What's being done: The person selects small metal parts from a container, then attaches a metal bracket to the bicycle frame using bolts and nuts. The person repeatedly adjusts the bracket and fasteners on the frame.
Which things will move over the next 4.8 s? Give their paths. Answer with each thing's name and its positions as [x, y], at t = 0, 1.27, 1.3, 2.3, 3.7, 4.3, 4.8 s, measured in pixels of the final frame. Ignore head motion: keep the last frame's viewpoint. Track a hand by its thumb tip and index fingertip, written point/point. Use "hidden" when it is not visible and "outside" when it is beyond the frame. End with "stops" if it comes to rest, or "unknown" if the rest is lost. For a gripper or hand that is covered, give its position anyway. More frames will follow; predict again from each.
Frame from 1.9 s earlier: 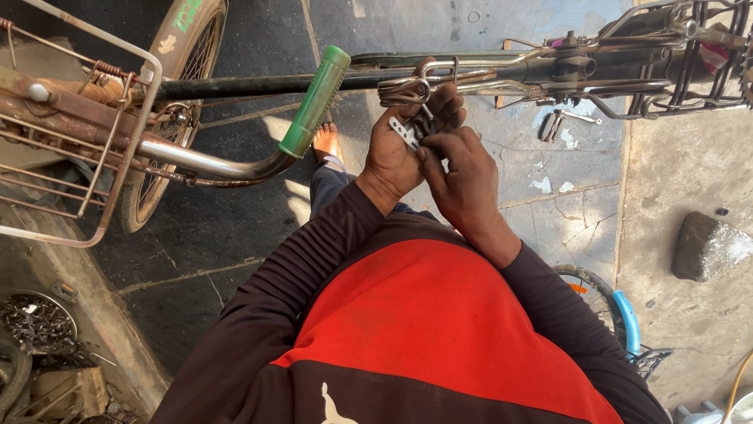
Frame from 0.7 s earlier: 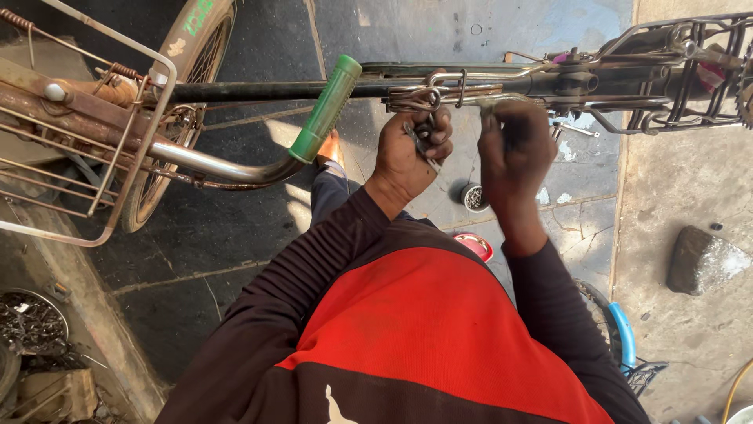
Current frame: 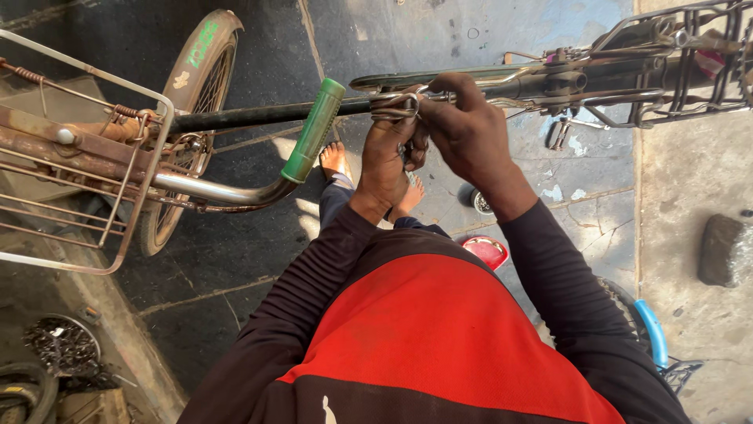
coiled metal saddle spring: [395, 106] [395, 96] stops
flat perforated metal strip: hidden hidden hidden [490, 109] [407, 147] stops
left hand: [407, 111]/[423, 107] [415, 103]/[420, 107] [416, 103]/[420, 108] [412, 103]/[424, 108] [408, 95]/[424, 108] stops
right hand: [429, 118]/[421, 103] [434, 126]/[430, 90] [434, 128]/[430, 91] [473, 151]/[468, 159] [430, 127]/[429, 120] [451, 151]/[454, 143] [430, 148]/[434, 137]

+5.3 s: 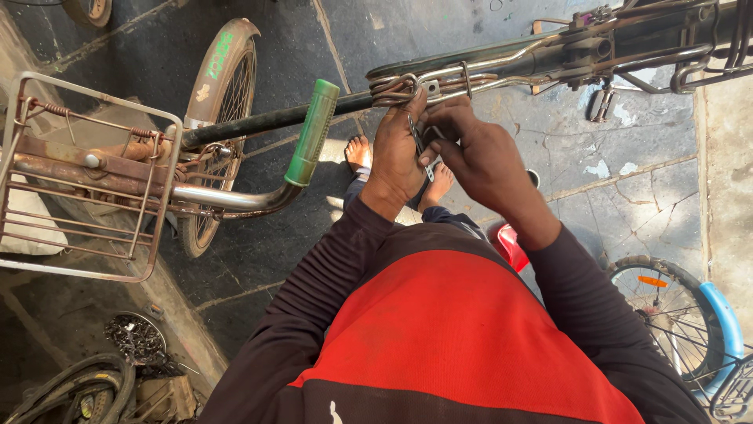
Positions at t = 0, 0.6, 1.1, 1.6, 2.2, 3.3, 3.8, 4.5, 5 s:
coiled metal saddle spring: [395, 90] [395, 92] [392, 91] [392, 90] [394, 90] [396, 91] [392, 92] [392, 94] [354, 101]
flat perforated metal strip: [421, 148] [420, 148] [418, 145] [422, 147] [425, 145] [430, 138] [518, 186] [561, 177] [527, 218]
small bent metal clamp plate: [431, 88] [430, 88] [429, 88] [429, 85] [430, 86] [432, 86] [429, 88] [430, 89] [386, 93]
small silver bolt: hidden hidden [467, 124] [441, 113] [433, 127] [436, 125] [434, 128] [433, 128] [390, 129]
small silver nut: hidden hidden hidden hidden [494, 136] [447, 130] [443, 133] [441, 136] [394, 139]
dark round washer: hidden hidden hidden hidden [491, 112] [449, 116] [447, 121] [446, 122] [395, 124]
left hand: [414, 91]/[432, 98] [416, 93]/[428, 100] [414, 89]/[445, 94] [412, 90]/[440, 95] [414, 87]/[450, 90] [415, 90]/[448, 94] [414, 90]/[448, 94] [412, 91]/[447, 99] [368, 94]/[396, 98]
right hand: [434, 142]/[432, 119] [437, 138]/[441, 119] [481, 129]/[477, 122] [445, 135]/[438, 121] [531, 103]/[504, 95] [441, 168]/[460, 150] [459, 162]/[468, 150] [536, 156]/[537, 157] [542, 236]/[537, 236]

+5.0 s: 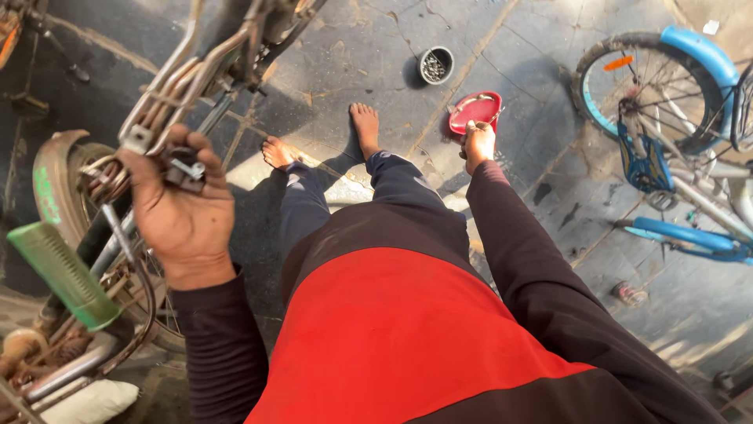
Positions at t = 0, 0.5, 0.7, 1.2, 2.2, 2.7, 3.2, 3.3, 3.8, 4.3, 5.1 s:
coiled metal saddle spring: [109, 177] [106, 171] [111, 168] [89, 182] hidden hidden hidden hidden [55, 157] [69, 148] [91, 134]
flat perforated metal strip: [430, 114] [440, 149] [431, 155] [402, 156] [434, 110] [437, 117] [449, 132] [458, 137] [472, 146] [605, 147] [555, 118]
small bent metal clamp plate: [138, 139] [136, 136] [144, 133] hidden hidden hidden hidden hidden [90, 123] [107, 109] [135, 86]
left hand: [120, 155]/[153, 136] [118, 156]/[152, 133] [123, 154]/[163, 128] [100, 172]/[132, 167] [34, 228]/[34, 241] [56, 214]/[61, 227] unknown
right hand: [465, 113]/[462, 116] [423, 155]/[423, 157] [414, 161]/[414, 164] [388, 158]/[396, 160] [433, 112]/[424, 116] [428, 119]/[424, 113] [439, 136]/[438, 135] [448, 142]/[446, 139] [461, 152]/[463, 145] [598, 149]/[579, 133] [542, 105]/[536, 120]

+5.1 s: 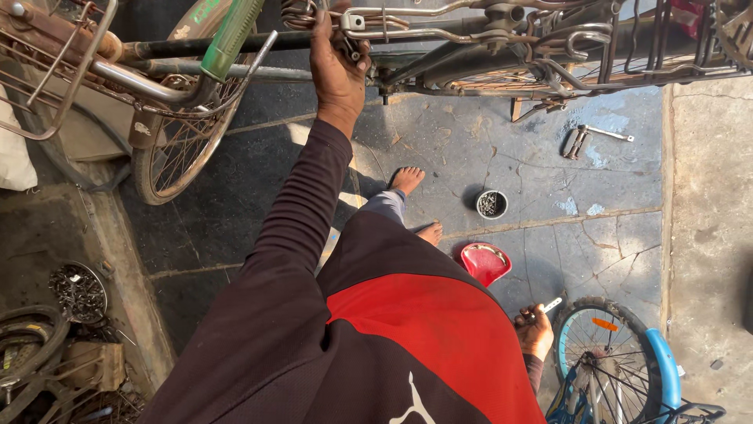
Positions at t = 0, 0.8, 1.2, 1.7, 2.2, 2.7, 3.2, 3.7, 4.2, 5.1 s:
coiled metal saddle spring: [302, 14] [287, 43] [288, 44] [298, 39] [298, 35] [301, 34] [355, 124] [525, 227] [637, 197] outside
flat perforated metal strip: [547, 307] [535, 298] [520, 275] hidden hidden hidden hidden hidden hidden hidden
left hand: [320, 19]/[343, 12] [296, 39]/[316, 25] [320, 29]/[324, 23] [344, 23]/[332, 25] [348, 21]/[336, 23] [345, 21]/[331, 22] [379, 138]/[378, 130] [513, 244]/[524, 246] [627, 216]/[625, 221] outside
right hand: [546, 290]/[533, 297] [532, 281]/[521, 286] [505, 263]/[500, 279] [374, 56]/[377, 2] [436, 40]/outside [363, 15]/[380, 24] [413, 136]/[415, 142] [533, 268]/[531, 267] [646, 286]/[639, 275] [734, 299]/[710, 299]

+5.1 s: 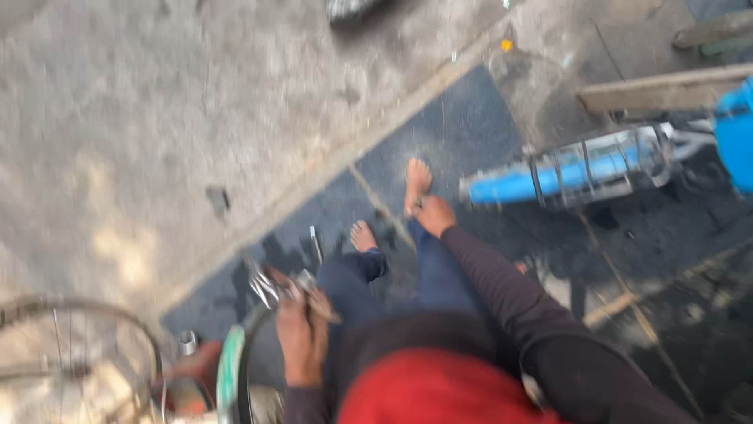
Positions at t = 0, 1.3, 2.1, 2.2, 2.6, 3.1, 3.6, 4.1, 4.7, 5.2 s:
coiled metal saddle spring: [271, 286] [324, 212] [397, 114] [395, 105] [354, 153] [391, 137] [395, 132] [393, 134] [408, 160] [400, 161]
flat perforated metal strip: hidden hidden [521, 148] [556, 166] [535, 191] [501, 231] [504, 234] [496, 230] [484, 265] [505, 261]
small bent metal clamp plate: hidden [346, 225] [358, 215] [362, 212] [393, 188] [442, 183] [445, 173] [445, 180] [453, 238] [446, 228]
small silver bolt: hidden hidden [430, 154] [444, 159] [442, 217] [465, 218] [455, 219] [449, 225] [455, 239] [460, 249]
small silver nut: hidden hidden [444, 150] [461, 154] [461, 224] hidden hidden hidden hidden hidden
left hand: [310, 286]/[310, 281] [338, 217]/[347, 218] [398, 127]/[428, 128] [400, 125]/[441, 123] [386, 170]/[416, 213] [405, 173]/[447, 185] [410, 166]/[454, 174] [408, 173]/[450, 171] [420, 210]/[454, 222] [416, 214]/[457, 208]
right hand: [403, 203]/[413, 202] [425, 68]/[433, 69] [502, 143]/[497, 130] [522, 152]/[520, 137] [492, 206]/[494, 197] [477, 196]/[470, 176] [483, 201]/[474, 185] [470, 238]/[457, 191] [461, 268]/[454, 217] [465, 257]/[459, 222]

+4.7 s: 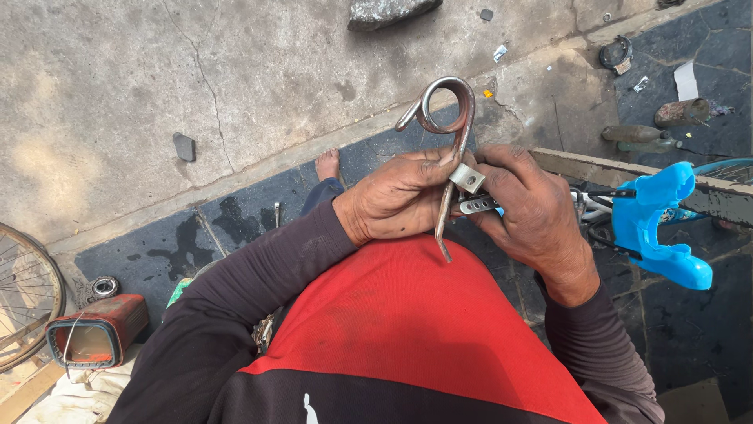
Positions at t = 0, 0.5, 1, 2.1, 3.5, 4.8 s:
coiled metal saddle spring: [453, 118] [444, 119] [441, 108] [435, 108] [449, 112] [264, 118]
flat perforated metal strip: [478, 205] [492, 206] [530, 197] [530, 142] [566, 143] [464, 70]
small bent metal clamp plate: [467, 178] [462, 173] [458, 157] [463, 165] [478, 172] [320, 119]
small silver bolt: [466, 181] [467, 189] [462, 178] [479, 140] [497, 151] [423, 77]
left hand: [450, 154]/[471, 167] [444, 158]/[472, 161] [440, 139]/[466, 149] [460, 148]/[473, 142] [476, 159]/[488, 152] [295, 118]/[318, 104]
right hand: [459, 208]/[469, 167] [463, 201]/[469, 172] [484, 177]/[497, 166] [490, 144]/[493, 134] [528, 143]/[512, 137] [433, 73]/[420, 72]

